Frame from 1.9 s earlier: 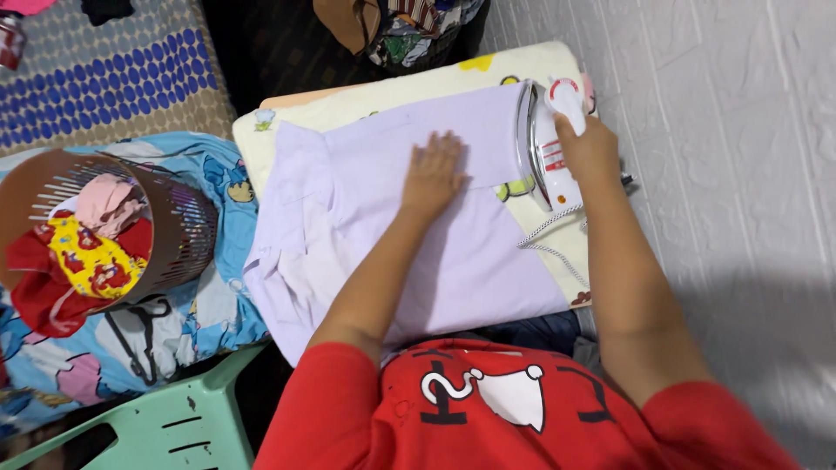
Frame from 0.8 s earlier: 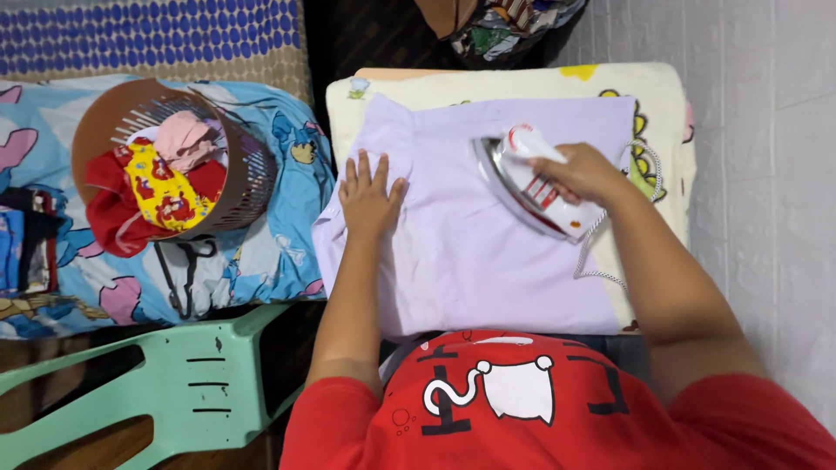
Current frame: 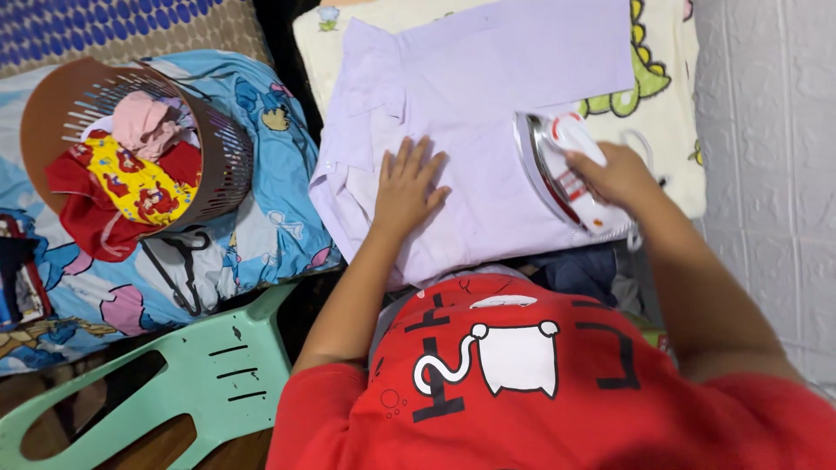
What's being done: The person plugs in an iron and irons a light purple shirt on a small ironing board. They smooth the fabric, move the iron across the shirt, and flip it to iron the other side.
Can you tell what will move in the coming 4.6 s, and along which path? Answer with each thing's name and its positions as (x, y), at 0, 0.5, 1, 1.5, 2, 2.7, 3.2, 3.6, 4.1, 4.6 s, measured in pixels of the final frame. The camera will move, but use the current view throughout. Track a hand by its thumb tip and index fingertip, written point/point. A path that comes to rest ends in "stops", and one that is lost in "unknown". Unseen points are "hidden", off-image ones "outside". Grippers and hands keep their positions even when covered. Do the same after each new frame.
white and red clothes iron: (568, 172) (543, 157) (641, 161) (683, 181) (679, 151) stops
light purple shirt: (464, 137) (464, 137) (464, 137) (489, 164) (476, 184) (469, 145) (458, 132) (459, 134) (454, 145) (455, 151)
left hand: (445, 193)/(439, 156) (436, 190)/(425, 147) (437, 185)/(426, 147) (477, 64)/(466, 31) (430, 44)/(421, 56) (128, 191)/(129, 184) (253, 64)/(244, 65) (274, 121)/(236, 117) (317, 169)/(306, 167) (337, 225)/(331, 227)
right hand: (567, 157)/(580, 175) (541, 142)/(547, 150) (647, 142)/(668, 149) (693, 164)/(718, 153) (551, 189)/(550, 172) outside outside (546, 94)/(545, 82) (581, 146)/(575, 136) (547, 257)/(576, 255)

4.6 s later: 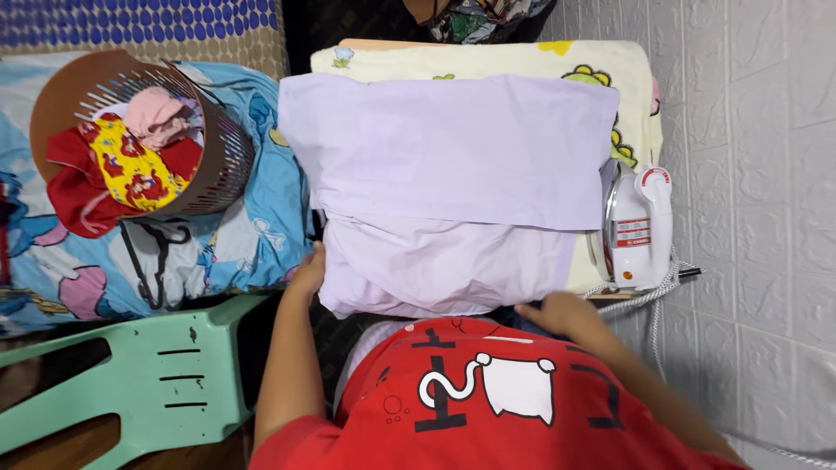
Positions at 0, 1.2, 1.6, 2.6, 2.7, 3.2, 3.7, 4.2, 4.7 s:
white and red clothes iron: (636, 227) (636, 227) (667, 226) (492, 223) (488, 223) (504, 180) (492, 110) (492, 137) (492, 181)
light purple shirt: (451, 189) (487, 194) (478, 188) (418, 189) (417, 185) (433, 177) stops
left hand: (324, 239)/(317, 240) (381, 259)/(380, 240) (492, 237)/(500, 201) (462, 98)/(454, 99) (464, 91)/(460, 89) (403, 110)/(400, 89) (433, 163)/(423, 126) (436, 161)/(422, 122) (435, 159)/(421, 120)
right hand: (522, 304)/(549, 308) (606, 287)/(605, 296) (664, 226)/(672, 222) (491, 223)/(497, 233) (488, 222)/(493, 232) (506, 174)/(506, 190) (490, 88)/(494, 114) (490, 122)/(493, 140) (489, 174)/(495, 188)

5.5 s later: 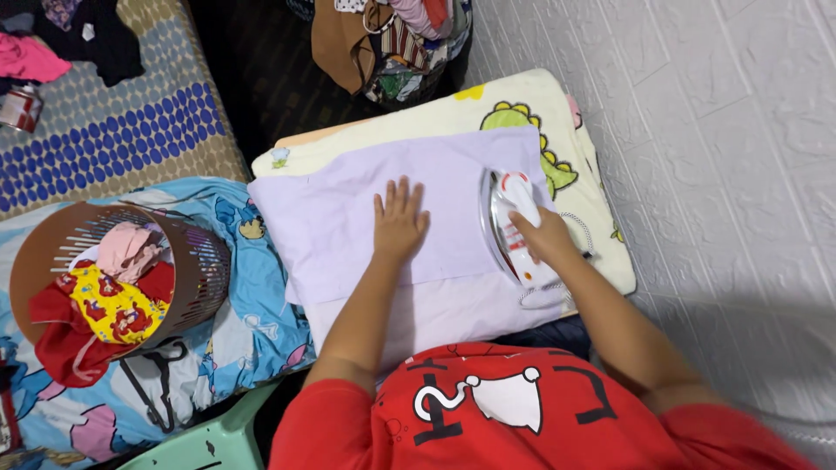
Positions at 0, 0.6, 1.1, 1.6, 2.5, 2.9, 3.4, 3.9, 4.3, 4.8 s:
white and red clothes iron: (517, 228) (513, 228) (495, 220) (480, 189) (451, 204) (458, 203) (509, 157) (522, 166) (531, 172) (543, 184)
left hand: (422, 213)/(411, 184) (430, 219)/(419, 187) (429, 217)/(401, 181) (403, 212)/(377, 183) (406, 222)/(384, 185) (405, 224)/(385, 186) (414, 213)/(378, 188) (411, 213)/(383, 184) stops
right hand: (512, 217)/(518, 228) (507, 207)/(512, 219) (489, 209)/(494, 218) (475, 179)/(482, 193) (443, 193)/(453, 204) (453, 196)/(460, 202) (506, 142)/(511, 155) (521, 146)/(526, 159) (525, 155)/(530, 173) (539, 165)/(545, 179)

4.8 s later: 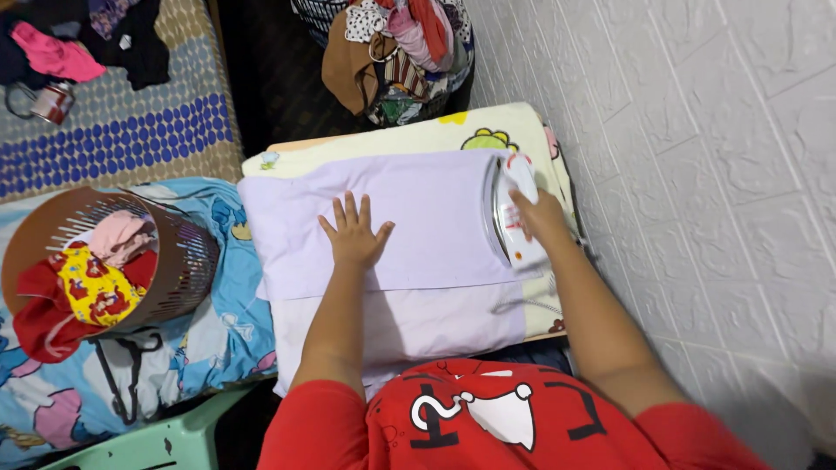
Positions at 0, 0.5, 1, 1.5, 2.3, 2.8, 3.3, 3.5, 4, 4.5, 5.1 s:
white and red clothes iron: (515, 211) (514, 221) (492, 219) (477, 211) (426, 198) (506, 183) (398, 186) (450, 194) (562, 244) (512, 188) (533, 203)
left hand: (391, 224)/(363, 195) (386, 222)/(361, 194) (387, 224)/(362, 195) (391, 233)/(361, 190) (379, 233)/(339, 182) (374, 222)/(325, 180) (373, 222)/(323, 179) (372, 223)/(323, 180) (410, 243)/(397, 208) (441, 269)/(418, 218) (444, 270)/(423, 219)
right hand: (511, 193)/(517, 207) (508, 205)/(515, 219) (488, 203)/(496, 202) (473, 201)/(485, 211) (411, 185)/(428, 192) (503, 159)/(522, 180) (387, 175)/(406, 175) (442, 179)/(459, 185) (575, 221)/(574, 256) (516, 168)/(520, 184) (536, 178)/(537, 194)

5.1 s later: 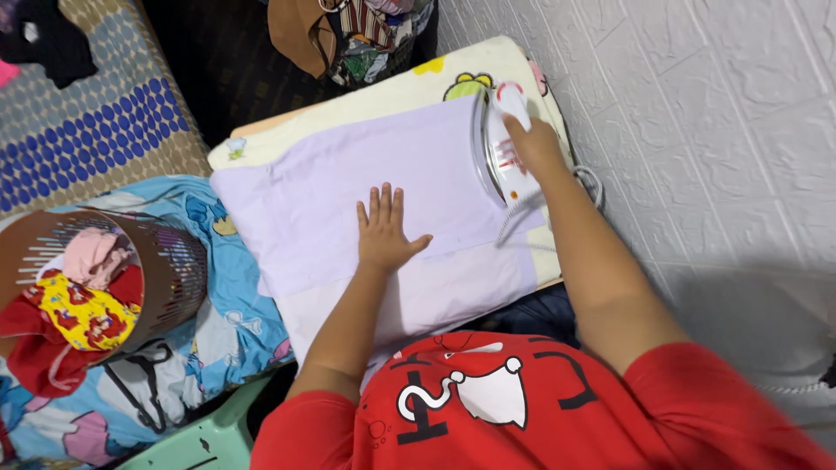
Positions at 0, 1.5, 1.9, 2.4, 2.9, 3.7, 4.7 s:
white and red clothes iron: (507, 146) (393, 228) (474, 216) (411, 230) (345, 241) (396, 197) (422, 180)
left hand: (428, 238)/(395, 189) (316, 269)/(289, 252) (307, 272)/(290, 255) (293, 267)/(292, 270) (283, 270)/(284, 278) (343, 225)/(325, 197) (333, 228)/(317, 201)
right hand: (505, 118)/(510, 135) (389, 237)/(407, 221) (475, 218)/(485, 214) (411, 236)/(421, 227) (341, 253)/(366, 234) (383, 181)/(406, 192) (403, 165)/(416, 157)

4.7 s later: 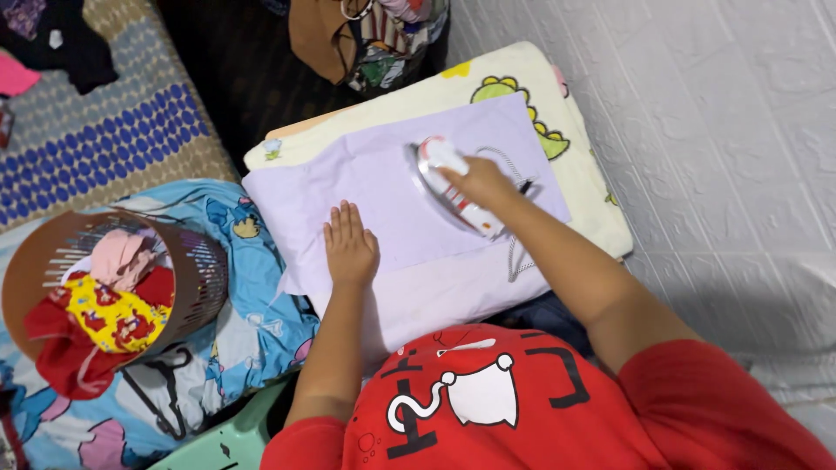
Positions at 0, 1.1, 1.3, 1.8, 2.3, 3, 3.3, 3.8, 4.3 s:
white and red clothes iron: (453, 185) (554, 177) (562, 183) (551, 157) (564, 177) (538, 152) (483, 169) (514, 171) (431, 236)
left hand: (365, 230)/(350, 204) (382, 217)/(355, 194) (384, 215)/(355, 192) (384, 215)/(356, 192) (486, 198)/(474, 165) (439, 194)/(418, 167) (410, 205)/(385, 176) (347, 245)/(328, 221) (315, 265)/(282, 254)
right hand: (438, 171)/(447, 163) (548, 153)/(554, 171) (553, 155)/(558, 172) (545, 129)/(557, 151) (559, 152)/(563, 170) (532, 131)/(549, 153) (472, 160)/(495, 171) (506, 148)/(518, 159) (417, 236)/(422, 236)

